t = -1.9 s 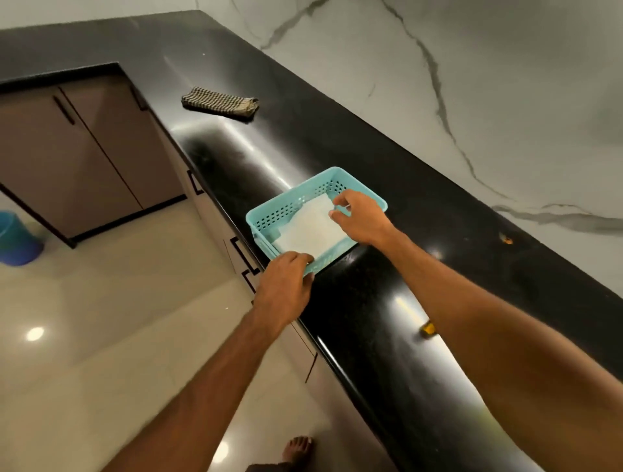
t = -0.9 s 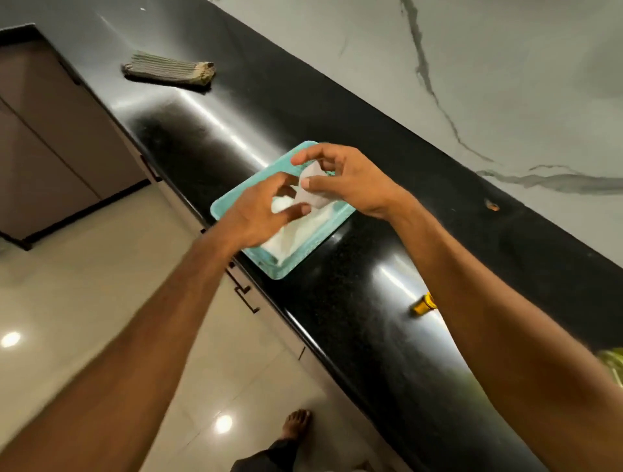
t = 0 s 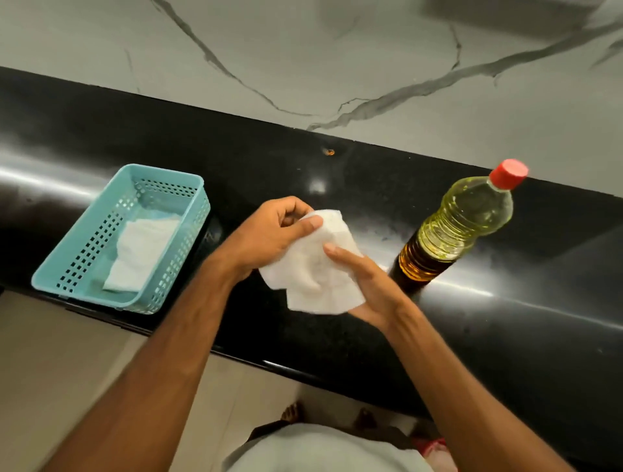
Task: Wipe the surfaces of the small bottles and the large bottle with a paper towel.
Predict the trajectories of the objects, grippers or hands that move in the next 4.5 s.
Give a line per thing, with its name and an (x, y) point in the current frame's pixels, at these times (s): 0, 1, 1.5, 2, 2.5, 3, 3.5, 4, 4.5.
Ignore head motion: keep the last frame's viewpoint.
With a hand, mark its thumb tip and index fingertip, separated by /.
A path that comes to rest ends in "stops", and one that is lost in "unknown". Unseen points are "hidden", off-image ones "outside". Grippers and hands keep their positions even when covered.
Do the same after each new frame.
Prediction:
white paper towel: (313, 265) (354, 241) (347, 274) (357, 231) (345, 235) (351, 261) (374, 233) (372, 226) (352, 242)
small oil bottle with pink cap: hidden (330, 240) (335, 253) (329, 230) (340, 202) (347, 222) (364, 226) (355, 226) (336, 239)
left hand: (321, 219)/(318, 224) (345, 199)/(334, 200) (350, 226)/(352, 219) (338, 188)/(318, 196) (345, 171)/(331, 180) (355, 174)/(335, 183) (379, 195)/(355, 200) (374, 205)/(362, 198) (349, 213)/(342, 202)
right hand: (319, 251)/(301, 240) (345, 223)/(326, 233) (354, 217)/(334, 228) (344, 228)/(325, 220) (316, 270)/(338, 226) (369, 228)/(360, 205) (391, 212)/(363, 211) (375, 208)/(351, 205) (367, 208)/(334, 218)

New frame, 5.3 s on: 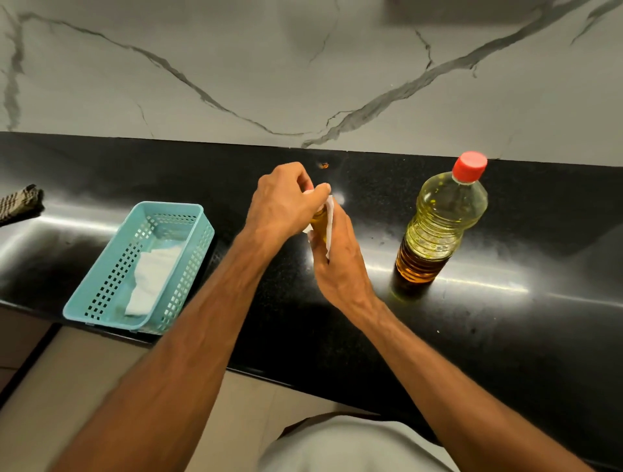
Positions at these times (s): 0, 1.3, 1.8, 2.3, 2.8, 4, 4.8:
white paper towel: (326, 229) (310, 256) (415, 319) (515, 215) (496, 187) (456, 225) (440, 231)
small oil bottle with pink cap: (320, 216) (309, 200) (312, 245) (319, 250) (332, 243) stops
large oil bottle with red cap: (440, 221) (440, 221) (440, 221) (440, 221) (450, 224) (470, 239) (459, 169)
left hand: (328, 180)/(313, 189) (310, 182)/(301, 178) (312, 230)/(303, 227) (330, 234)/(311, 216) (509, 166)/(480, 143) (536, 116)/(490, 141) (518, 27)/(470, 77)
right hand: (308, 233)/(322, 196) (313, 253)/(311, 222) (447, 290)/(415, 293) (531, 192)/(506, 194) (493, 165)/(465, 171) (450, 157)/(432, 180) (399, 271)/(395, 229)

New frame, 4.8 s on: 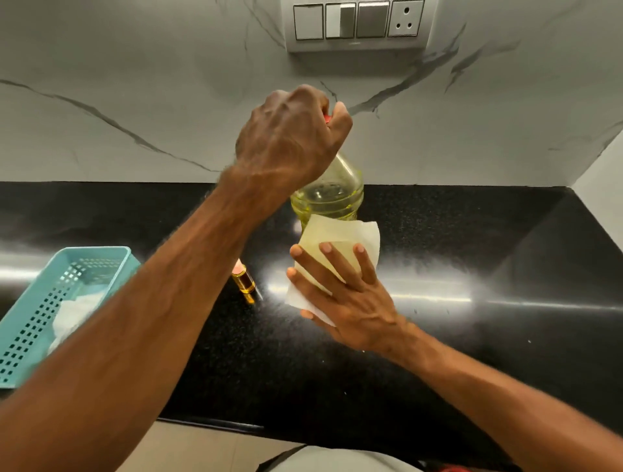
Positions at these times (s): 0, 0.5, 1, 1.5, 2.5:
white paper towel: (333, 258) (324, 226) (347, 219) (351, 237) (331, 281)
large oil bottle with red cap: (329, 204) (322, 178) (335, 147) (329, 173) (311, 182)
left hand: (345, 92)/(323, 129) (338, 47)/(322, 83) (340, 0)/(316, 46) (360, 1)/(339, 54) (312, 6)/(299, 62)
right hand: (300, 298)/(292, 259) (303, 283)/(304, 247) (326, 263)/(333, 204) (375, 175)/(321, 181) (329, 229)/(299, 242)

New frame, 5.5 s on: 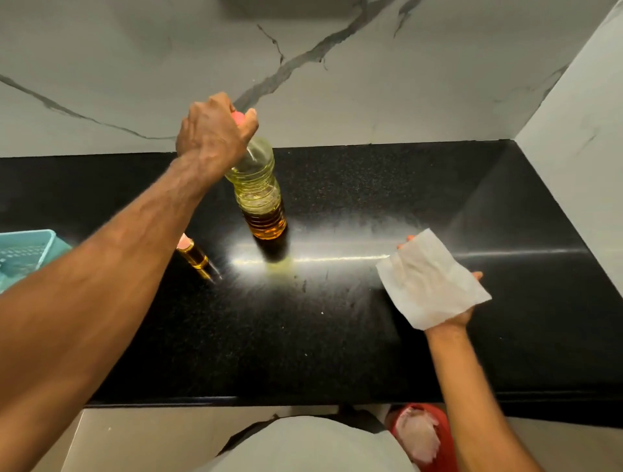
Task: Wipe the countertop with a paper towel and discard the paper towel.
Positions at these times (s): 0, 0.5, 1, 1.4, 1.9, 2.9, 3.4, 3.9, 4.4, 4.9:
white paper towel: hidden (379, 291) (336, 313) (368, 282) (375, 260) hidden hidden hidden (298, 337) (284, 328)
large oil bottle with red cap: (255, 182) (260, 185) (262, 185) (262, 186) (265, 187) hidden hidden hidden (339, 210) (338, 209)
left hand: (252, 105)/(231, 113) (256, 106)/(236, 111) (265, 109)/(245, 111) (266, 111)/(244, 113) (276, 126)/(248, 109) unknown

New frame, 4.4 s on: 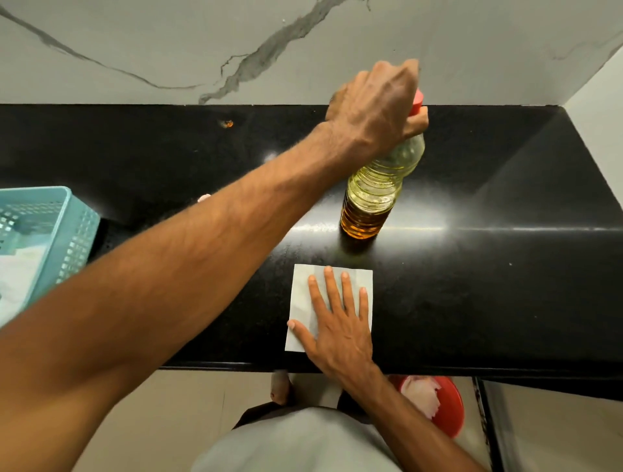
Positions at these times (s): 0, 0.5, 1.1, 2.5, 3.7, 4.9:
white paper towel: (330, 308) (316, 298) (301, 190) (172, 234) (302, 303) (504, 434)
small oil bottle with pink cap: (205, 200) (205, 200) (214, 217) (82, 177) (241, 223) hidden
left hand: (425, 103)/(402, 80) (307, 126)/(279, 108) (217, 203)/(213, 201) (99, 149)/(98, 144) (257, 197)/(253, 192) (599, 386)/(608, 360)
right hand: (292, 322)/(316, 276) (278, 314)/(301, 268) (272, 197)/(297, 172) (138, 260)/(152, 224) (273, 310)/(296, 273) (507, 431)/(504, 414)

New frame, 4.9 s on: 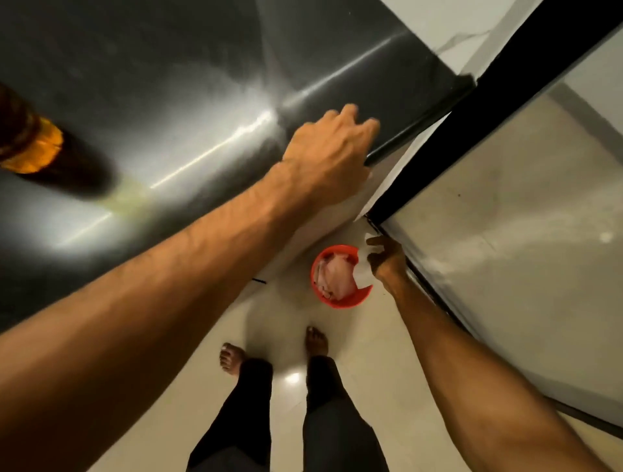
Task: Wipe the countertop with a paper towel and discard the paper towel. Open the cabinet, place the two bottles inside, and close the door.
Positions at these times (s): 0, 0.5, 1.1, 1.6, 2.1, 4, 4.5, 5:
white paper towel: (366, 263) (357, 272) (346, 285) hidden hidden hidden hidden hidden

